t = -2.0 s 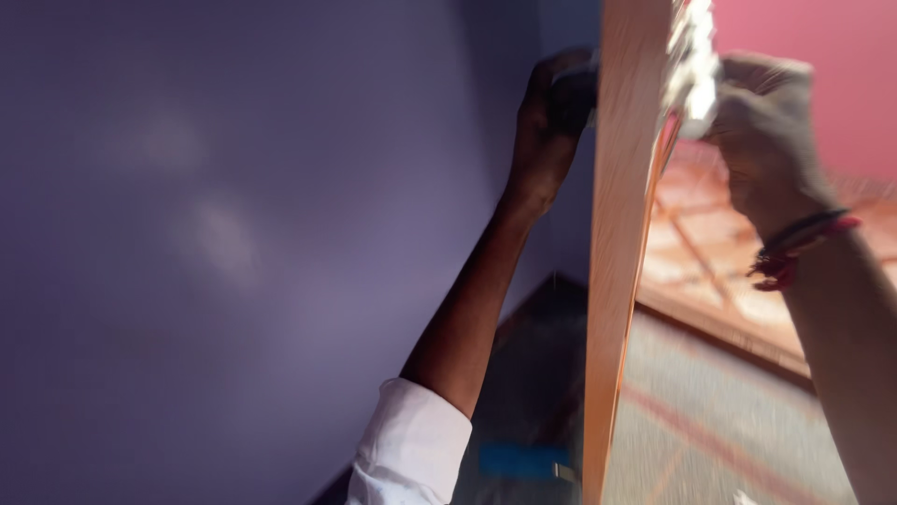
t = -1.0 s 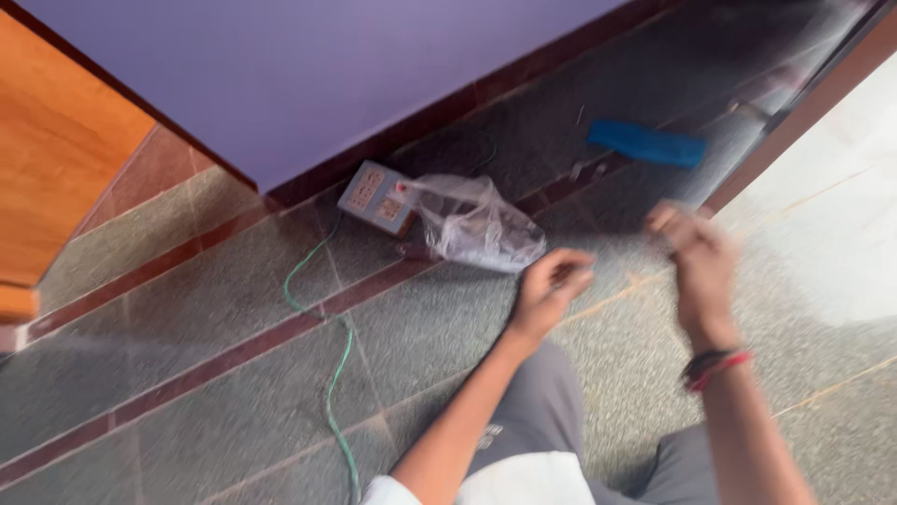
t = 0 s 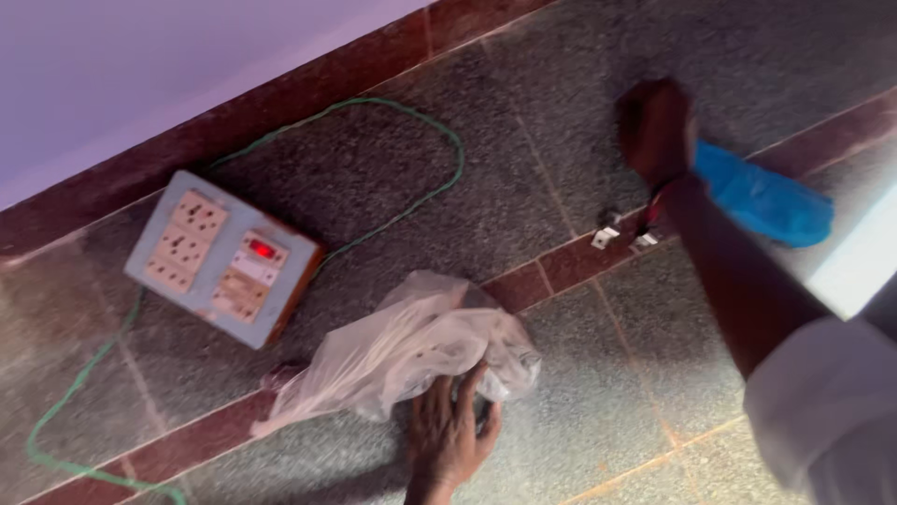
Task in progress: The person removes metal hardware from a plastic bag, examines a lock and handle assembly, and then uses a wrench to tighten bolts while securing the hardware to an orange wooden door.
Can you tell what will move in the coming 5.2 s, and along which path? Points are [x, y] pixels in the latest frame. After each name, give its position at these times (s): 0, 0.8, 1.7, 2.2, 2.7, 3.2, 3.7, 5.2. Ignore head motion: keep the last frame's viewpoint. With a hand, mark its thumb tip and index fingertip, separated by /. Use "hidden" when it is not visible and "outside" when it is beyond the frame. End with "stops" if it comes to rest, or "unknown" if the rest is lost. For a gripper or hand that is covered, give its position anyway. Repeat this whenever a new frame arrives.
translucent plastic bag: [421, 348] [436, 284] [531, 425] [505, 395] [525, 421] [478, 424] [452, 394] [624, 475]
left hand: [496, 407]/[476, 361] [520, 439]/[487, 381] [506, 487]/[500, 425] [471, 369]/[433, 321] [564, 482]/[566, 472] [452, 489]/[465, 462] [390, 469]/[370, 427] unknown
right hand: [618, 115]/[619, 117] [472, 384]/[469, 334] outside [530, 397]/[534, 389] [632, 485]/[615, 469] outside/[577, 491] [556, 450]/[541, 467] outside

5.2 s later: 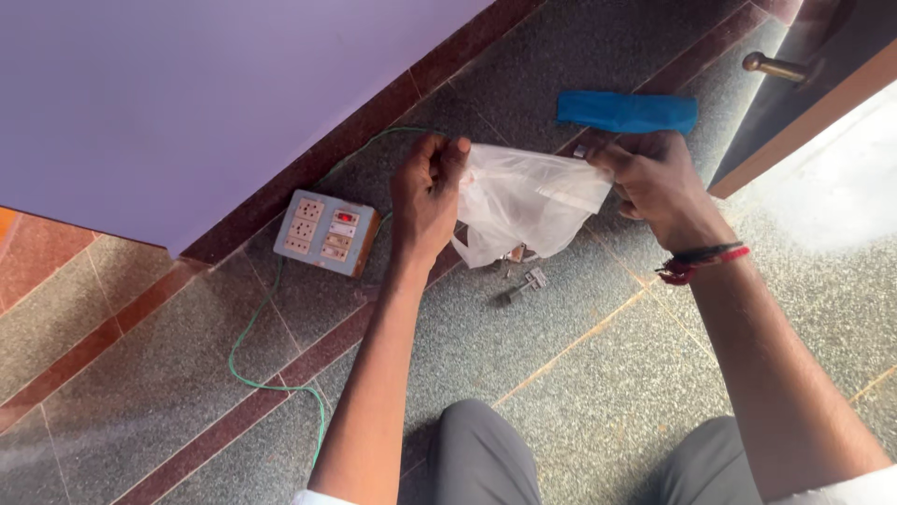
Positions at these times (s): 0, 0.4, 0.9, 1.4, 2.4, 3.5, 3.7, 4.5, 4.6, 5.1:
translucent plastic bag: [521, 201] [519, 184] [522, 218] [475, 226] [544, 286] [362, 124] stops
bent flat metal handle: hidden hidden hidden hidden [474, 220] [472, 213] [444, 191] [448, 162] stops
left hand: [465, 140]/[455, 172] [542, 198]/[505, 114] [504, 194]/[522, 162] [463, 182]/[471, 179] [545, 289]/[525, 246] [486, 220]/[476, 208] [464, 225]/[457, 215] [500, 192]/[483, 175] [494, 198]/[476, 178] [478, 156]/[480, 160]
right hand: [591, 150]/[583, 157] [550, 153]/[541, 159] [558, 242]/[546, 206] [554, 250]/[538, 253] [545, 220]/[530, 225] [584, 234]/[597, 228] [584, 229]/[597, 225] stops

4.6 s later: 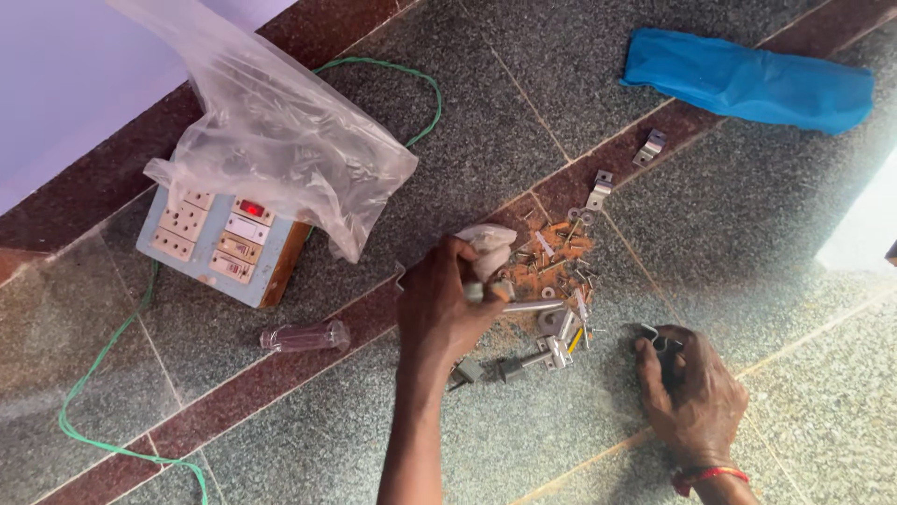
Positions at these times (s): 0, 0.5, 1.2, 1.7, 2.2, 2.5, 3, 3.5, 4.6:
steel staple bracket with bolt: [555, 324] [555, 324] [555, 324] [555, 324] [555, 324] [555, 324] [555, 324] [549, 346] hidden
small plastic packet of screws: [486, 243] [489, 241] [463, 194] stops
steel rod: [526, 306] [526, 306] [526, 306] [526, 306] [526, 306] [526, 306] [529, 268] [494, 291] [494, 291]
small white door catch: [486, 290] [492, 290] [501, 287] [491, 257] [484, 257] [481, 256] stops
black fitting with metal clip: [663, 345] [667, 347] [670, 347] [674, 343] [671, 346] [673, 345] [671, 336] [665, 349] [648, 391]
left hand: [495, 292]/[468, 255] [472, 230]/[474, 232] [529, 295]/[506, 268] [488, 240]/[488, 230] [581, 285]/[581, 259] [556, 256]/[557, 253] [527, 286]/[525, 274] [555, 353]/[549, 333] unknown
right hand: [642, 345]/[664, 335] [644, 345]/[664, 333] [649, 343]/[669, 332] [654, 339]/[673, 330] [654, 341]/[673, 333] [656, 341]/[675, 333] [655, 341]/[680, 324] [655, 357]/[678, 325] unknown

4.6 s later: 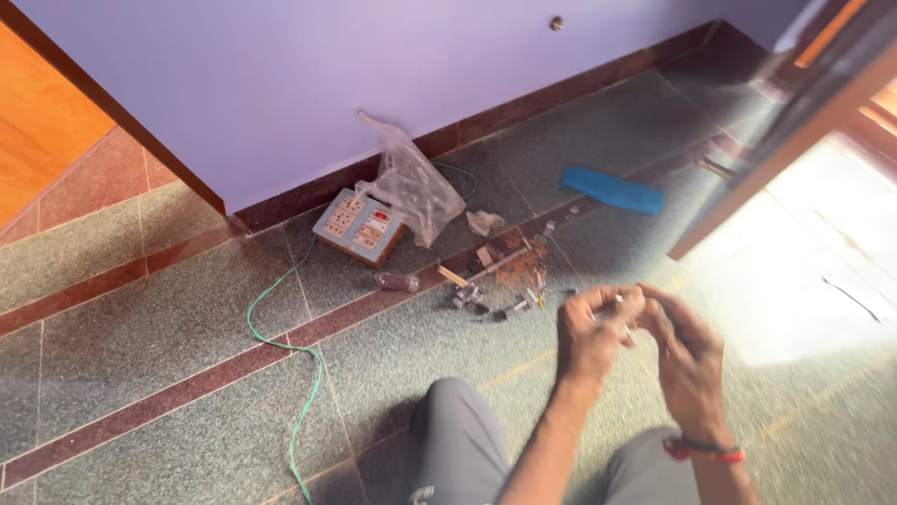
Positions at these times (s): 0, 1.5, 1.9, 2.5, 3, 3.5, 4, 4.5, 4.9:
steel staple bracket with bolt: [611, 309] [615, 336] [614, 332] [614, 329] [618, 331] [609, 332] [573, 326] [608, 307] [691, 333]
left hand: [641, 300]/[642, 297] [631, 343]/[623, 339] [630, 337]/[620, 336] [627, 334]/[619, 335] [630, 330]/[622, 333] [629, 335]/[622, 334] [589, 300]/[595, 311] [583, 278]/[603, 284] [698, 311]/[715, 323]
right hand: [651, 310]/[641, 287] [657, 350]/[642, 315] [662, 331]/[635, 315] [659, 342]/[629, 317] [661, 336]/[626, 323] [656, 326]/[628, 320] [682, 314]/[659, 312] [617, 341]/[605, 326] [736, 359]/[726, 330]

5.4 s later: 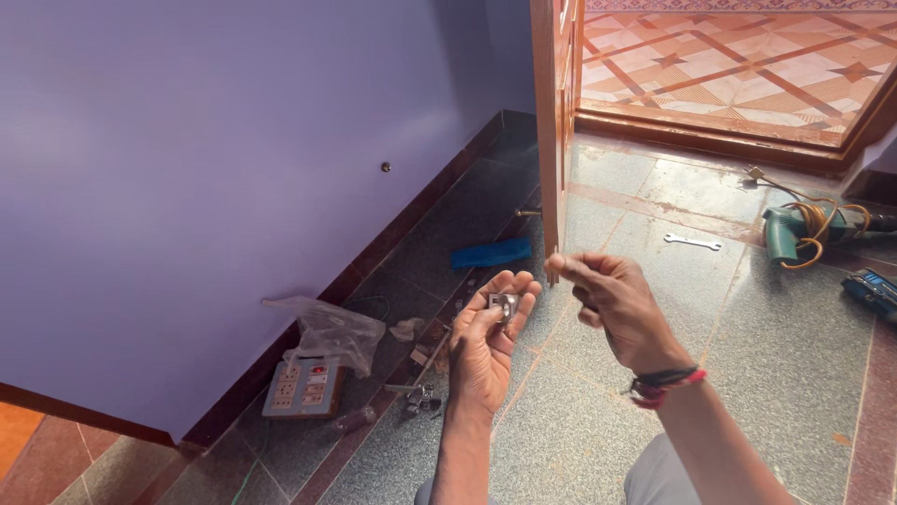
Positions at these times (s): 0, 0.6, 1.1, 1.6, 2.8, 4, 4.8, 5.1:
orange wooden door: [556, 119] [556, 119] [556, 119] [556, 119] outside outside outside outside
steel staple bracket with bolt: [503, 304] [536, 306] [523, 308] [559, 298] outside outside outside outside
left hand: [502, 303]/[510, 278] [524, 296]/[532, 272] [511, 307]/[520, 289] [550, 286]/[562, 267] outside outside outside outside
right hand: [558, 262]/[547, 273] [547, 302]/[550, 319] [543, 297]/[540, 324] [570, 297]/[559, 304] outside outside outside outside

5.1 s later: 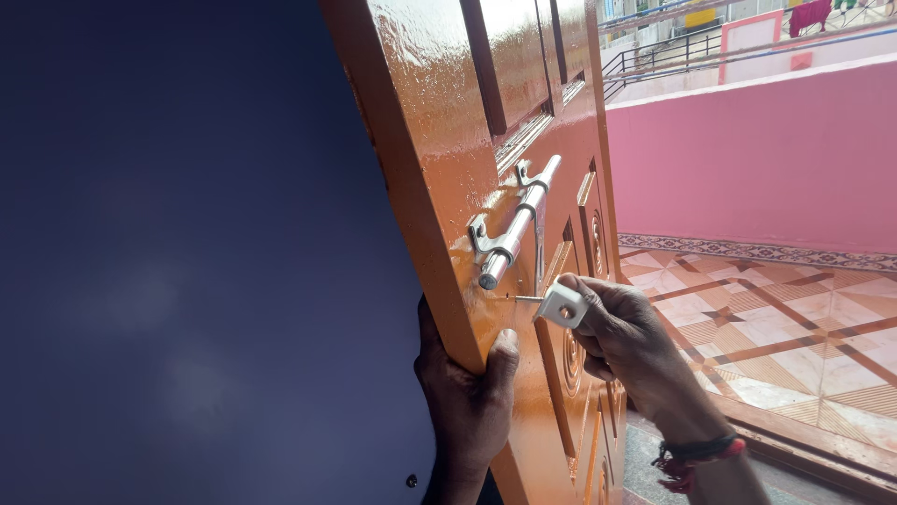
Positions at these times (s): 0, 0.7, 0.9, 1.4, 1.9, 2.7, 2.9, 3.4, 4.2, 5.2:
orange wooden door: [498, 245] [497, 246] [493, 247] [490, 243] [493, 267] [539, 269] [535, 275] [542, 289] [566, 298] [601, 294]
steel staple bracket with bolt: [562, 306] [538, 322] [540, 319] [535, 309] [544, 291] [549, 305] [538, 316] [533, 297] [530, 313] [537, 313]
steel sliding door bolt: [520, 222] [520, 222] [520, 222] [520, 222] [520, 222] [520, 222] [520, 222] [520, 222] [520, 222] [520, 250]
left hand: [503, 340]/[468, 289] [501, 338]/[488, 314] [501, 339]/[491, 317] [505, 340]/[502, 336] [505, 336]/[506, 343] [520, 345]/[518, 332] [515, 346]/[514, 341] [508, 339]/[504, 351] [517, 322]/[478, 312] [522, 323]/[476, 311]
right hand: [576, 287]/[558, 307] [563, 307]/[556, 336] [553, 318]/[549, 325] [554, 299]/[563, 308] [564, 301]/[556, 296] [540, 287]/[568, 287] [553, 323]/[572, 296] [544, 306]/[553, 314] [568, 274]/[555, 259] [576, 295]/[557, 299]

